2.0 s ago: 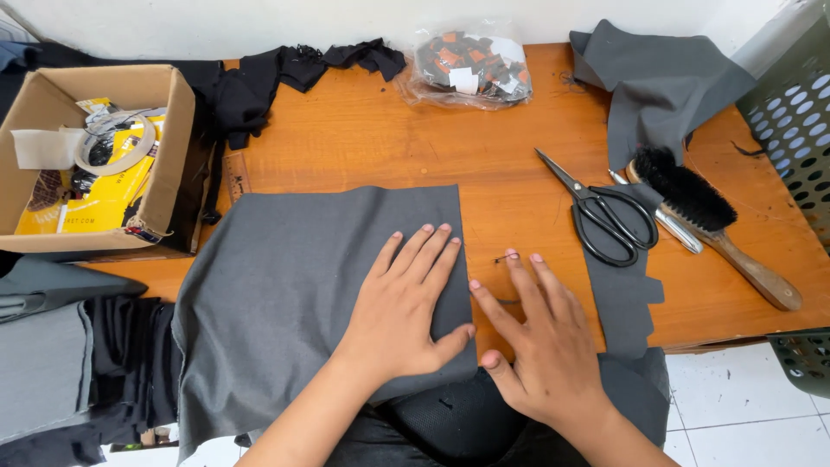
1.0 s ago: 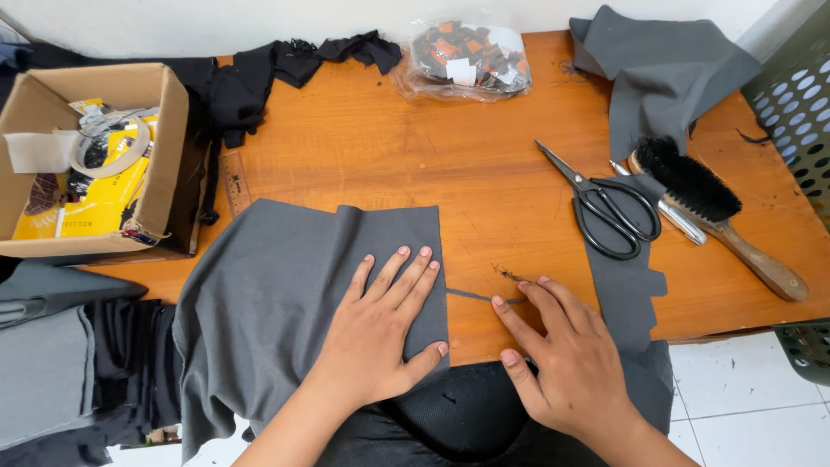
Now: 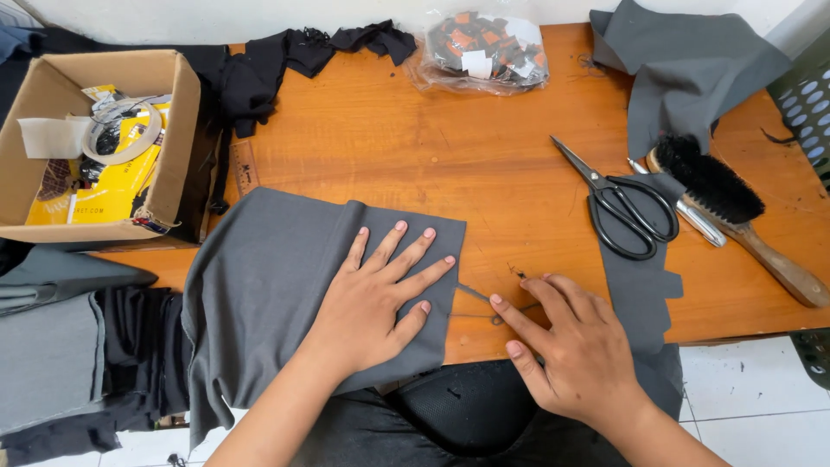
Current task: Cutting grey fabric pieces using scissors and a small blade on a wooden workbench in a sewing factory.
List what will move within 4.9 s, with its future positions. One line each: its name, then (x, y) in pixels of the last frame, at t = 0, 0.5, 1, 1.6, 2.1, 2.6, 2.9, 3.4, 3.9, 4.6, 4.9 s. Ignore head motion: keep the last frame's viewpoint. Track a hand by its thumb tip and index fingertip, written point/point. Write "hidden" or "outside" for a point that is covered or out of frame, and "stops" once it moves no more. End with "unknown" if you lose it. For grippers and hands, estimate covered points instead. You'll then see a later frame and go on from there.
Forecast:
grey rectangular fabric panel: (318, 296) (311, 303) (305, 298) (307, 305) (302, 309) (315, 316) (317, 315) (317, 312) (314, 318) (315, 304) (288, 301)
thin frayed grey fabric strands: (488, 300) (486, 309) (485, 320) (475, 296) (476, 301) (473, 330) (483, 294) (507, 311) (527, 309) (482, 310) (459, 285)
left hand: (427, 305)/(452, 260) (445, 283)/(462, 232) (427, 299)/(449, 250) (434, 305)/(448, 247) (430, 308)/(442, 248) (448, 311)/(454, 248) (448, 313)/(458, 253) (450, 322)/(463, 259) (445, 325)/(458, 262) (432, 245)/(442, 201) (364, 215)/(361, 168)
right hand: (509, 342)/(494, 301) (474, 330)/(458, 281) (495, 331)/(479, 289) (461, 335)/(451, 291) (489, 316)/(470, 303) (472, 277)/(480, 285) (506, 279)/(502, 289) (542, 273)/(536, 282) (642, 256)/(625, 245) (467, 332)/(466, 268) (464, 328)/(469, 264)

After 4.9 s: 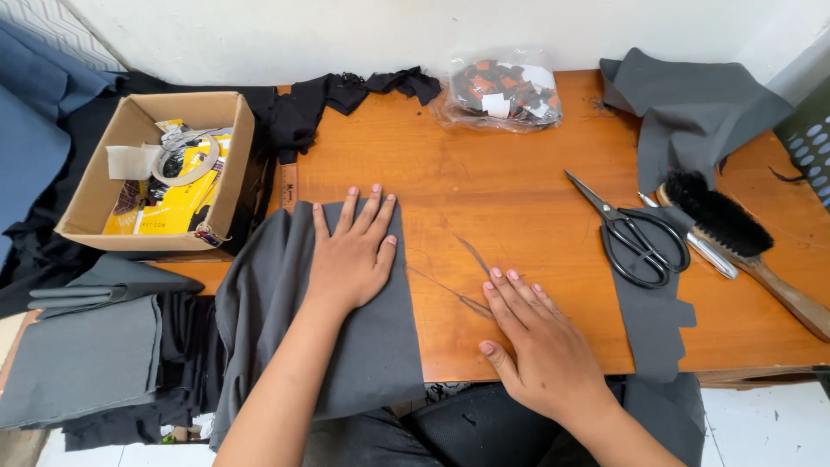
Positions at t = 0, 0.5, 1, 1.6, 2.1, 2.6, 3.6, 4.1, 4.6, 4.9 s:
grey rectangular fabric panel: (320, 311) (347, 321) (315, 319) (332, 329) (357, 311) (354, 296) (357, 309) (358, 304) (353, 300) (349, 294)
thin frayed grey fabric strands: (477, 304) (536, 286) (536, 276) (589, 282) (597, 290) stops
left hand: (392, 236)/(391, 194) (448, 252)/(433, 209) (385, 249)/(376, 205) (428, 273)/(412, 224) (468, 238)/(463, 246) (462, 293)/(447, 239) (482, 347)/(469, 286) (479, 348)/(465, 285) (467, 315)/(450, 257) (455, 301)/(435, 247)
right hand: (481, 343)/(488, 284) (433, 331)/(457, 261) (455, 345)/(473, 273) (572, 303)/(605, 249) (497, 363)/(504, 292) (501, 351)/(492, 295) (498, 351)/(488, 296) (507, 340)/(491, 298) (507, 346)/(486, 311) (507, 359)/(490, 305)

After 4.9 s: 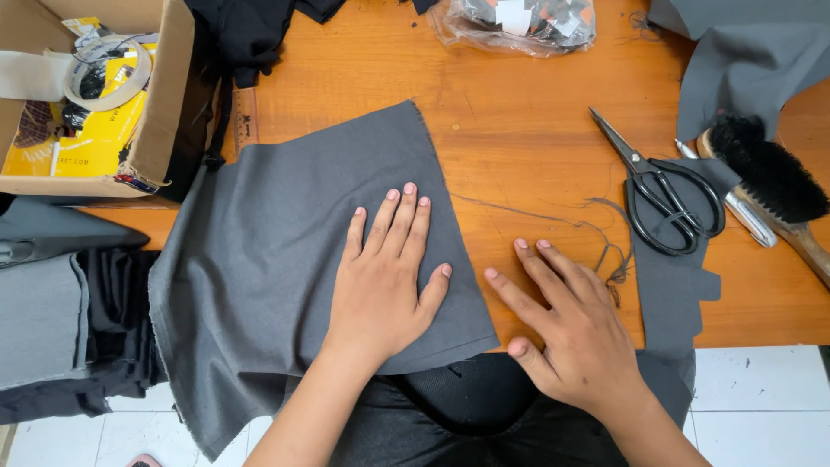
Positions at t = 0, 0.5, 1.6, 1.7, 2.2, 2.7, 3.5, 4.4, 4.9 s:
grey rectangular fabric panel: (318, 257) (316, 253) (274, 261) (301, 268) (328, 269) (327, 267) (388, 327) outside outside
thin frayed grey fabric strands: (613, 258) (613, 258) (619, 260) (627, 271) stops
left hand: (447, 267)/(425, 200) (447, 264)/(426, 196) (381, 262)/(353, 196) (426, 278)/(399, 206) (470, 290)/(451, 215) (470, 292)/(449, 215) (496, 447)/(533, 403) outside outside
right hand: (506, 340)/(489, 274) (506, 351)/(479, 285) (664, 311)/(663, 280) (644, 314)/(667, 283) (502, 346)/(482, 342) (506, 367)/(501, 369) (553, 450)/(585, 419) (798, 438)/(764, 387) (765, 426)/(746, 382)

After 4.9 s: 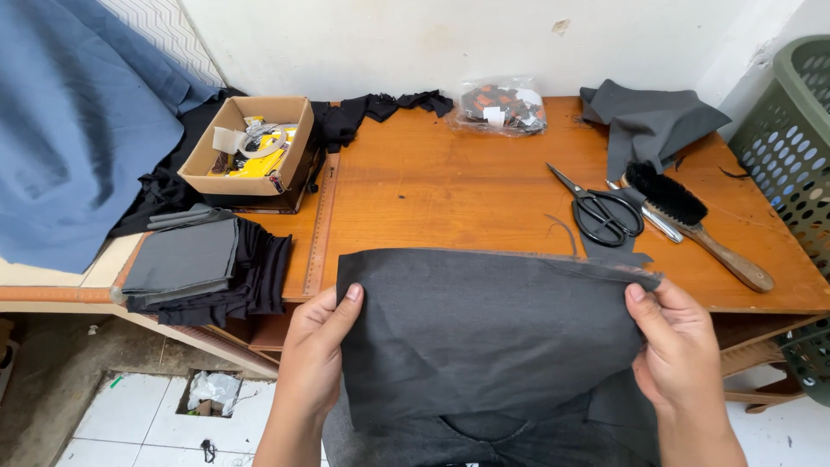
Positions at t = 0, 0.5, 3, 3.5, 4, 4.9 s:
grey rectangular fabric panel: (490, 337) (388, 244) hidden hidden (395, 278) (403, 247)
wooden brush with black bristles: (689, 224) (689, 224) (704, 222) (757, 237) (749, 231) (749, 231)
small black thread snips: hidden hidden hidden (671, 199) (649, 194) (591, 339)
left hand: (358, 288)/(370, 312) (454, 150)/(445, 158) unknown
right hand: (633, 290)/(623, 270) (504, 323)/(508, 327) (712, 231)/(720, 223) (763, 250)/(775, 245) (651, 185)/(646, 166) (599, 325)/(597, 310)

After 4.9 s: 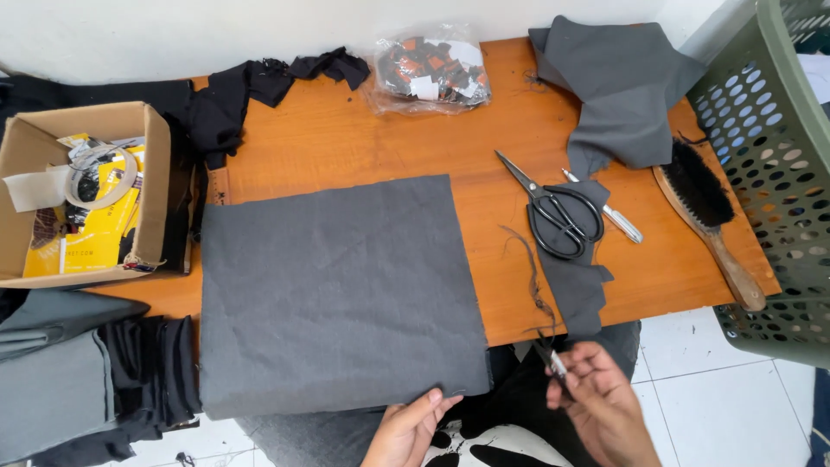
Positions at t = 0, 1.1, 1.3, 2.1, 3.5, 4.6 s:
grey rectangular fabric panel: (340, 296) (347, 285) (350, 286) stops
small black thread snips: (555, 363) (521, 413) stops
left hand: (437, 387)/(450, 377) (491, 370)/(493, 371) (497, 371)/(501, 375) (502, 373)/(499, 382) (506, 380)/(502, 386) (506, 380)/(501, 384)
right hand: (568, 378)/(565, 360) (524, 388)/(505, 425) (524, 389)/(515, 426) (521, 384)/(519, 429) (523, 387)/(517, 436) (523, 391)/(519, 439)

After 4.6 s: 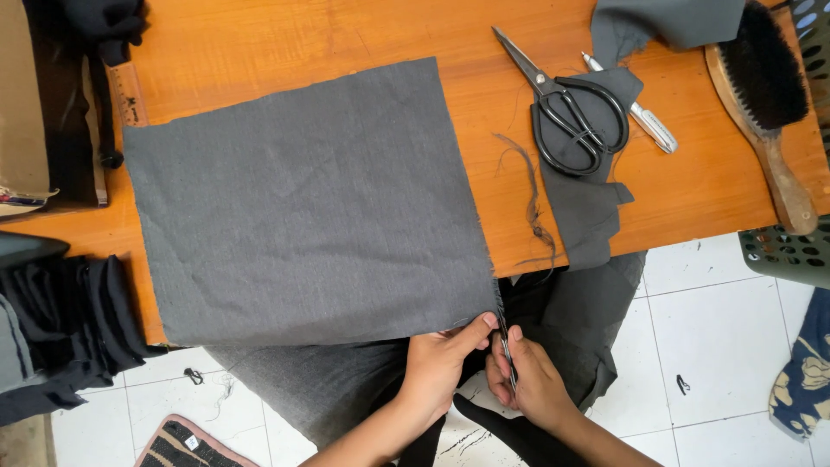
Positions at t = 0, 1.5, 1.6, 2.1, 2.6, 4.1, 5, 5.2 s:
small black thread snips: (507, 350) (504, 341) (503, 340) (502, 336) (502, 333) (500, 325) stops
left hand: (492, 318)/(487, 322) (492, 320)/(489, 339) (493, 318)/(489, 349) (495, 321)/(492, 352) (495, 322)/(493, 358) stops

